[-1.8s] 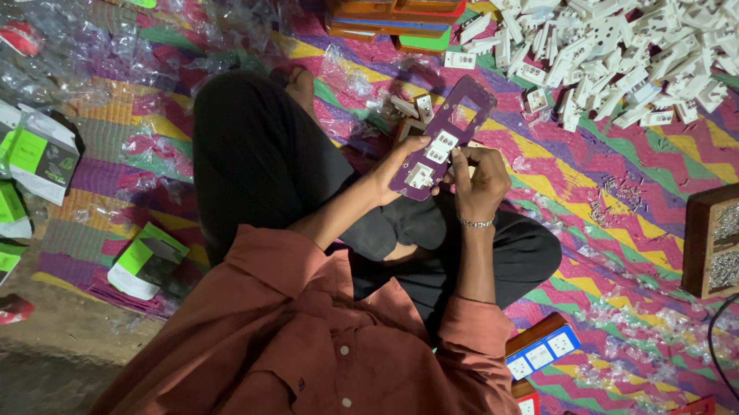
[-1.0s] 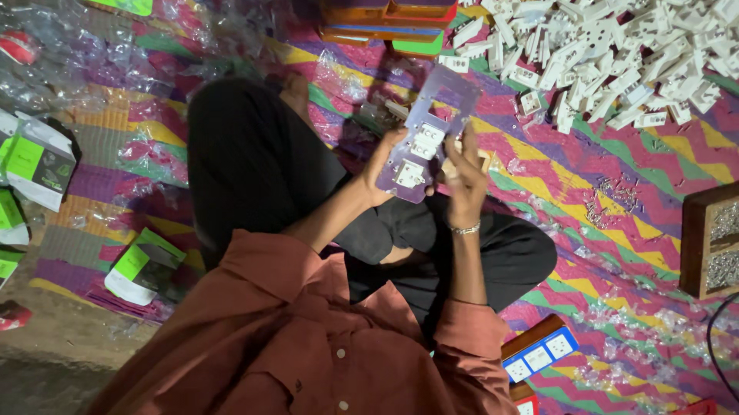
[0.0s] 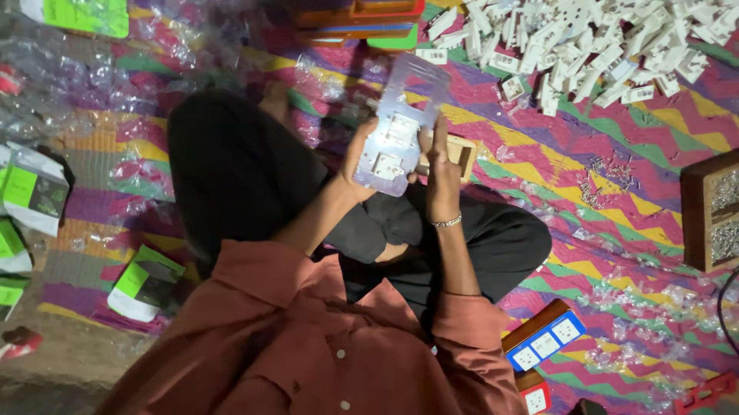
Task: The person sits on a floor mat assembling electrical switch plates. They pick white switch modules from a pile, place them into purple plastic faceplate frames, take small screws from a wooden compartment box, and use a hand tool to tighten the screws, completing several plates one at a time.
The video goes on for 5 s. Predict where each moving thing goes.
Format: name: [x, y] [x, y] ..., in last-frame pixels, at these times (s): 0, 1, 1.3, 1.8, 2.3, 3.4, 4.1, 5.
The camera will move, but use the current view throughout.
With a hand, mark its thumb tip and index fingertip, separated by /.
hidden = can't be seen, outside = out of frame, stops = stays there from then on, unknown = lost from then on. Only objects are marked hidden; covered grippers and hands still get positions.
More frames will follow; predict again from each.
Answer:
purple switch faceplate: [402, 126] [416, 143] [410, 149] [412, 149] [423, 146] [429, 147] [427, 131] [404, 123]
left hand: [371, 115]/[409, 124] [406, 169]/[408, 134] [400, 181]/[410, 140] [401, 175]/[406, 125] [409, 177]/[419, 132] [416, 176]/[429, 143] [412, 167]/[424, 148] [388, 151]/[393, 124]
right hand: [443, 153]/[442, 121] [592, 165]/[598, 159] [593, 176]/[597, 175] [582, 168]/[586, 163] [597, 169]/[605, 168] [436, 167]/[440, 163] [557, 175]/[558, 178] [599, 183]/[600, 180]

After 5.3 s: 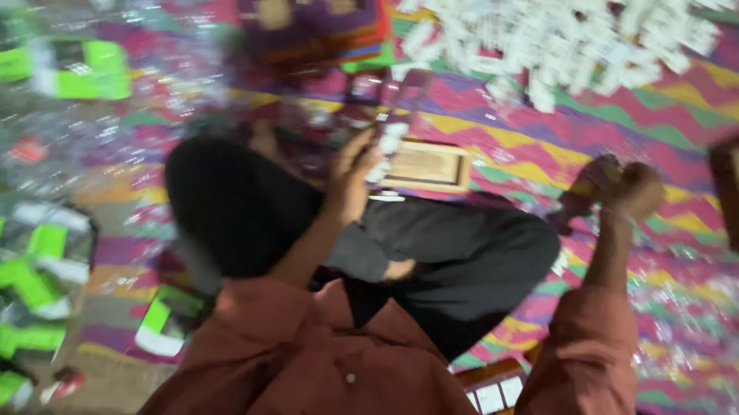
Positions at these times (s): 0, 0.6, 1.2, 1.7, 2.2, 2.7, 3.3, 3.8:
purple switch faceplate: [393, 129] [435, 161] [435, 159] [438, 151] [439, 154] [444, 157] stops
left hand: [376, 152]/[379, 128] [417, 169]/[428, 154] [424, 168]/[431, 153] [426, 168]/[434, 154] [427, 171]/[435, 154] stops
right hand: [591, 180]/[614, 174] [436, 159]/[437, 153] [437, 158]/[443, 157] [436, 161]/[442, 156] [445, 153]/[453, 147] [457, 152]/[457, 148] [454, 157]/[457, 154] [454, 158]/[456, 153]

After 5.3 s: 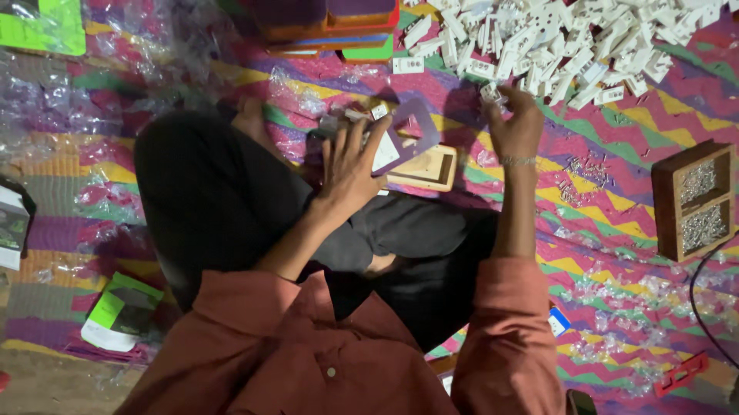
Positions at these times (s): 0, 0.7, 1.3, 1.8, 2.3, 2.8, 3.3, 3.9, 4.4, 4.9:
purple switch faceplate: [390, 141] [393, 161] [392, 165] [398, 160] [396, 162] [403, 161] [396, 157] [389, 171] stops
white socket module: hidden hidden hidden [493, 116] [422, 163] [432, 164] [425, 153] [412, 171] [407, 173] [415, 175]
left hand: [383, 179]/[387, 117] [383, 190]/[403, 138] [393, 190]/[400, 139] [390, 185]/[404, 138] [389, 180]/[416, 143] [394, 183]/[417, 143] [389, 184]/[411, 140] [382, 197]/[407, 148] [396, 194]/[400, 146] [401, 193]/[406, 156]
right hand: [487, 99]/[502, 85] [445, 91]/[455, 67] [532, 42]/[554, 34] [519, 120]/[518, 100] [430, 159]/[431, 145] [437, 147]/[456, 128] [420, 166]/[443, 133] [485, 159]/[494, 144] [554, 175]/[563, 172] [566, 161]/[575, 155]

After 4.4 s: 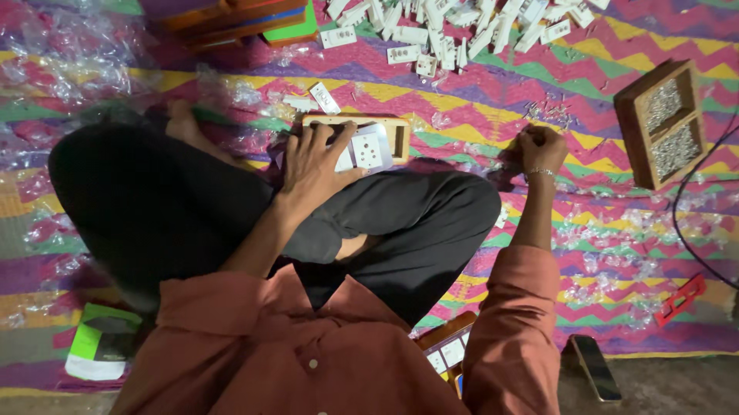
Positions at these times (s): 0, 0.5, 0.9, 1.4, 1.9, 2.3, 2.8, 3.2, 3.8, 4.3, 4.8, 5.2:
purple switch faceplate: [345, 152] [351, 154] [351, 154] [354, 156] [354, 156] [354, 156] [354, 160] [353, 160] [314, 148] [336, 158] [344, 157] [350, 157]
white socket module: [367, 151] [376, 151] [376, 150] [378, 152] [378, 154] [379, 153] [381, 157] [382, 159] [318, 118] [341, 127] [353, 127] [360, 127]
left hand: [361, 174]/[353, 124] [367, 172]/[362, 133] [369, 172]/[363, 135] [372, 172]/[366, 135] [372, 174]/[368, 136] [372, 174]/[368, 135] [373, 174]/[372, 142] [373, 185]/[385, 138] [304, 140]/[327, 120] [320, 132]/[350, 122] [330, 129]/[368, 124] [338, 128]/[373, 130]
right hand: [521, 126]/[529, 121] [529, 109]/[537, 101] [405, 125]/[402, 120] [389, 141]/[384, 133] [386, 146]/[378, 139] [389, 150]/[380, 141] [383, 148]/[387, 132] [390, 137]/[393, 128] [542, 116]/[548, 117] [533, 113]/[538, 116] [431, 131]/[433, 129] [384, 131]/[382, 134]

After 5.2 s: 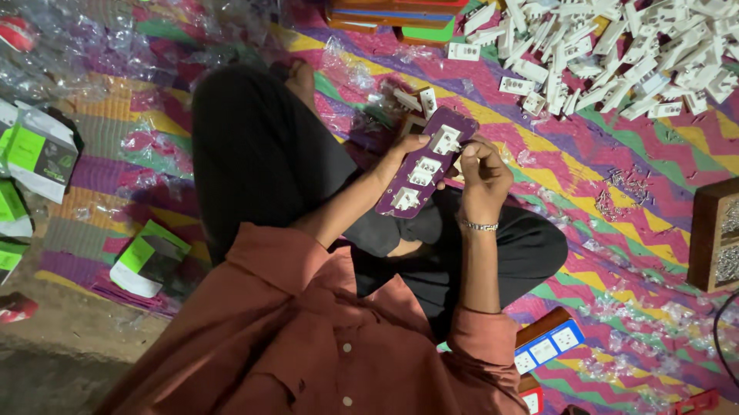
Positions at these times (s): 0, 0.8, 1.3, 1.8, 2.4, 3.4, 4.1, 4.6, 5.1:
purple switch faceplate: [426, 165] [424, 158] [400, 129] [406, 136] [412, 138] [420, 151] stops
white socket module: [446, 139] [439, 130] [405, 96] [415, 103] [425, 107] [438, 125] stops
left hand: [427, 134]/[456, 146] [417, 129]/[444, 135] [402, 107]/[406, 99] [409, 111]/[416, 114] [410, 112]/[424, 116] [415, 118]/[442, 127] stops
right hand: [468, 151]/[464, 152] [499, 147]/[486, 153] [461, 155]/[469, 151] [445, 138]/[450, 143] [435, 132]/[442, 136] [460, 135]/[456, 136] [462, 137]/[458, 136] [464, 138]/[461, 136] [474, 136]/[473, 139]

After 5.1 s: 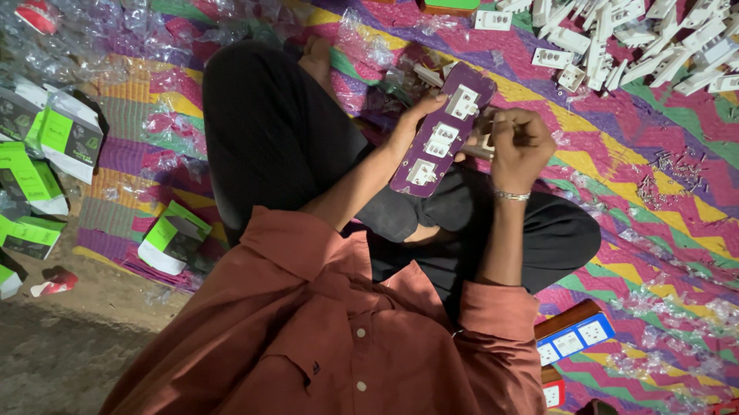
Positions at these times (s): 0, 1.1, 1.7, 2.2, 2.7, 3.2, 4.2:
left hand: [440, 95]/[470, 106] [437, 96]/[469, 111] [439, 98]/[469, 112] [439, 97]/[469, 111] [434, 93]/[466, 106] stops
right hand: [502, 116]/[501, 119] [478, 122]/[484, 110] [476, 122]/[485, 114] [479, 121]/[482, 113] [478, 131]/[491, 107] [495, 137]/[483, 121] [507, 137]/[491, 89]

